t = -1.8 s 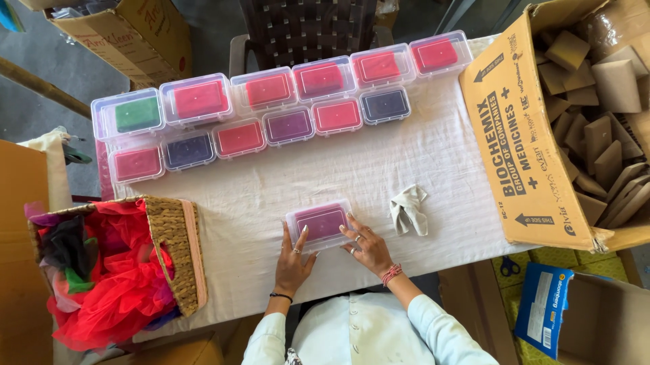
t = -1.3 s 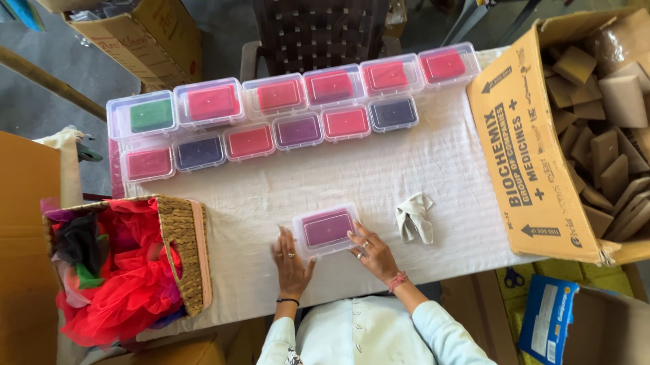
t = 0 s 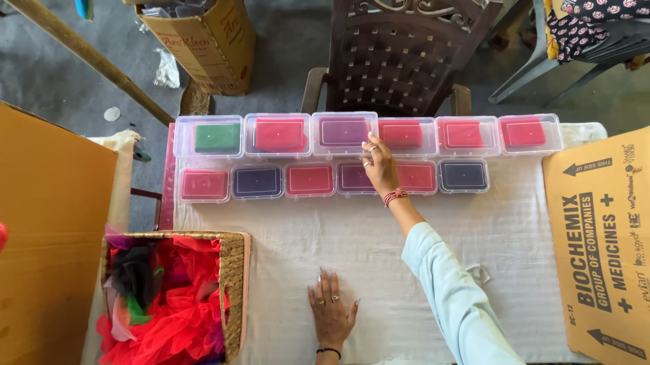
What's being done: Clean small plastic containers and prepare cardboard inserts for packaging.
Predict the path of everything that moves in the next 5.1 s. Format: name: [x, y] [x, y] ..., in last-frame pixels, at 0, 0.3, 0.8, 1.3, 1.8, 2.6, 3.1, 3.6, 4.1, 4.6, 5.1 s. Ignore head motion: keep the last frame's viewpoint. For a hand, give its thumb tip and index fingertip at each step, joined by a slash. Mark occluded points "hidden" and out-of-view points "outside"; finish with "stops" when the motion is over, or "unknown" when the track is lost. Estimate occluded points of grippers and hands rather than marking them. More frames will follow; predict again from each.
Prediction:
brown slotted cardboard insert: hidden hidden hidden hidden hidden hidden outside outside [410, 292] [351, 293] [366, 289]
brown slotted cardboard insert: hidden hidden hidden hidden hidden hidden hidden outside [476, 301] [429, 289] [428, 269]
left hand: [357, 297]/[333, 274] [357, 296]/[333, 273] [350, 298]/[329, 278] [350, 293]/[331, 273] [347, 289]/[329, 269] [348, 291]/[330, 270] [349, 291]/[331, 271] [350, 293]/[332, 272] [403, 309]/[401, 273] [348, 282]/[356, 273] [346, 278]/[372, 273]
right hand: [363, 155]/[365, 147] [367, 196]/[378, 174] [509, 290]/[510, 278] outside [617, 273]/[649, 259] [635, 276]/outside outside outside [455, 298]/[447, 293] [421, 292]/[413, 287] [459, 285]/[461, 264]

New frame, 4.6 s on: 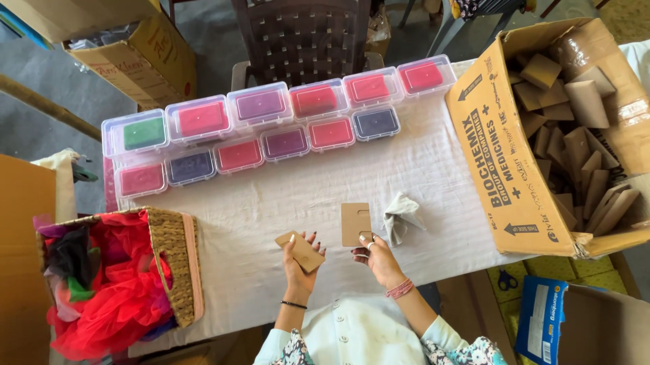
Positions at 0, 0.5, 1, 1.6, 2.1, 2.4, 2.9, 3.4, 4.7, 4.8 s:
small white wiping cloth: [402, 216] [398, 210] [331, 217] [315, 235] [336, 227] [331, 231] [346, 219] [327, 228] [334, 226] [330, 234]
brown slotted cardboard insert: [301, 251] [312, 244] [324, 241] [323, 226] [323, 232] [331, 242] [337, 241] [325, 223] [331, 224] [334, 235]
brown slotted cardboard insert: [355, 224] [349, 206] stops
left hand: [294, 240]/[304, 234] [291, 236]/[317, 230] [309, 232]/[328, 225] [306, 229]/[330, 222] [317, 232]/[318, 227] [318, 235]/[333, 227] [319, 233]/[338, 229] [309, 228]/[334, 222] [314, 233]/[340, 228] [312, 234]/[339, 228]
right hand: [362, 238]/[357, 237] [395, 226]/[393, 207] [334, 240]/[321, 218] [338, 253]/[314, 238] [344, 242]/[337, 222] [346, 244]/[331, 222] [355, 229]/[352, 217] [331, 256]/[322, 245] [330, 255]/[324, 239] [332, 252]/[320, 233]

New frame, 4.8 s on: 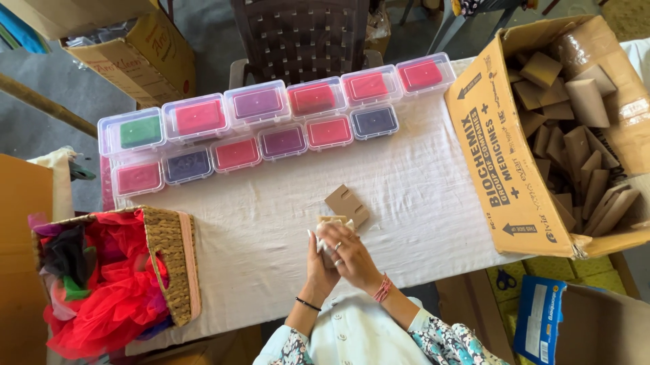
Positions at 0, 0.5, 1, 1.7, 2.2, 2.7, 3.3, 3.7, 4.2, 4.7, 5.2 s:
small white wiping cloth: [327, 234] [330, 235] [321, 234] [325, 235] [325, 239] [339, 226] [324, 241] [325, 252] [339, 230] [359, 219] [323, 227]
brown slotted cardboard insert: [331, 235] [333, 241] [317, 226] [319, 227] [321, 228] [324, 239] [322, 228] [322, 234] [327, 235] [325, 235] [321, 226]
left hand: [309, 234]/[337, 228] [308, 232]/[335, 227] [300, 230]/[331, 220] [305, 232]/[330, 225] [305, 231]/[335, 224] [304, 233]/[327, 227] [306, 233]/[331, 225] [304, 232]/[334, 225] [313, 232]/[312, 222] [309, 231]/[329, 219] [309, 234]/[328, 226]
right hand: [329, 252]/[317, 234] [344, 244]/[334, 230] [319, 266]/[314, 246] [342, 253]/[335, 238] [329, 265]/[318, 252] [350, 243]/[348, 228] [325, 264]/[317, 248] [328, 266]/[322, 255] [349, 236]/[345, 229] [369, 224]/[372, 212] [330, 258]/[314, 238]

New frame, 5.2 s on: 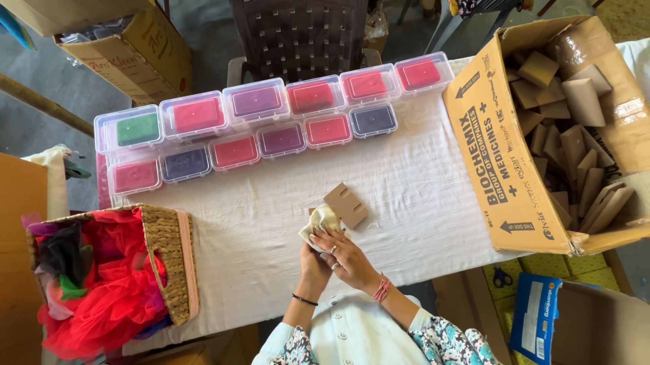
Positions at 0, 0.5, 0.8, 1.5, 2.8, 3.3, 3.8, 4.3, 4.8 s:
small white wiping cloth: [321, 225] [320, 235] [328, 229] hidden [344, 226] [319, 233] [314, 223] [322, 216] [316, 224]
brown slotted cardboard insert: [318, 225] [316, 220] [318, 222] [319, 238] [315, 238] [315, 232] [320, 240] [330, 249] [330, 252]
left hand: [306, 233]/[325, 225] [306, 234]/[325, 226] [306, 232]/[325, 226] [299, 233]/[320, 223] [297, 237]/[311, 229] [308, 231]/[312, 220] [303, 233]/[320, 222] [308, 235]/[325, 227] [309, 236]/[326, 230]
right hand: [328, 256]/[312, 236] [337, 260]/[320, 244] [338, 257]/[323, 244] [400, 216]/[400, 204] [351, 237]/[348, 224] [333, 246]/[326, 231] [329, 247]/[313, 223] [332, 234]/[322, 209] [337, 234]/[326, 216]

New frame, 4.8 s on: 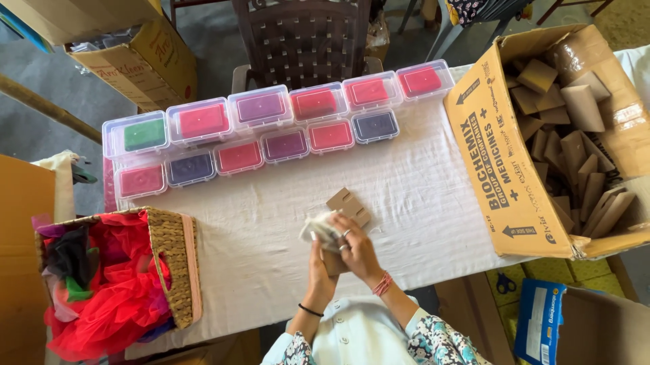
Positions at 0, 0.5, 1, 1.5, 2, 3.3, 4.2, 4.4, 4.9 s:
small white wiping cloth: [321, 228] [351, 226] [315, 226] [315, 216] [325, 188] [320, 203] [346, 200] [345, 208] [336, 213]
brown slotted cardboard insert: [334, 255] [331, 236] [317, 217] [318, 225] [332, 227] [334, 239] [337, 225] [332, 218] [336, 229]
left hand: [314, 240]/[330, 234] [320, 232]/[317, 225] [305, 232]/[323, 224] [306, 231]/[324, 223] [315, 219]/[328, 211] [322, 220]/[331, 213] [324, 222]/[321, 206] [320, 218]/[311, 203] [340, 224]/[325, 212]
right hand: [342, 238]/[330, 220] [363, 226]/[358, 217] [323, 242]/[314, 219] [321, 238]/[308, 220] [334, 207]/[325, 182] [324, 205]/[321, 187] [356, 208]/[346, 199] [350, 216]/[342, 207] [348, 215]/[343, 206]

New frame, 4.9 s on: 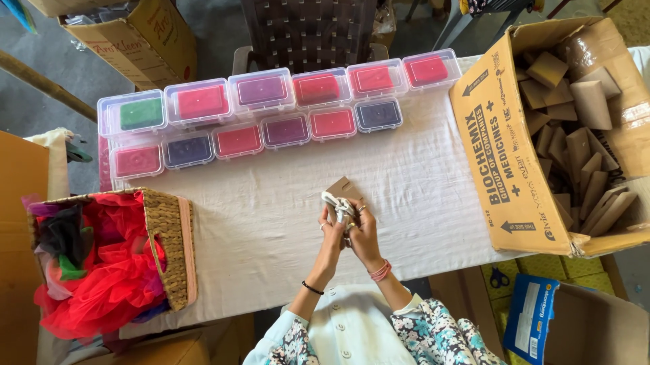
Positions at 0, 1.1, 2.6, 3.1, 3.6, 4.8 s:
small white wiping cloth: [339, 207] [331, 228] [336, 216] [325, 216] [330, 206] [315, 213]
brown slotted cardboard insert: [338, 223] [328, 203] [320, 208] [315, 204] [318, 203] [306, 201]
left hand: [343, 219]/[328, 205] [318, 209]/[334, 202] [311, 215]/[329, 207] [303, 210]/[326, 204] [310, 216]/[326, 208] [295, 205]/[316, 196]
right hand: [351, 210]/[347, 200] [339, 231]/[332, 205] [339, 232]/[328, 221] [334, 239]/[320, 226] [333, 227]/[318, 216] [323, 225]/[312, 217]

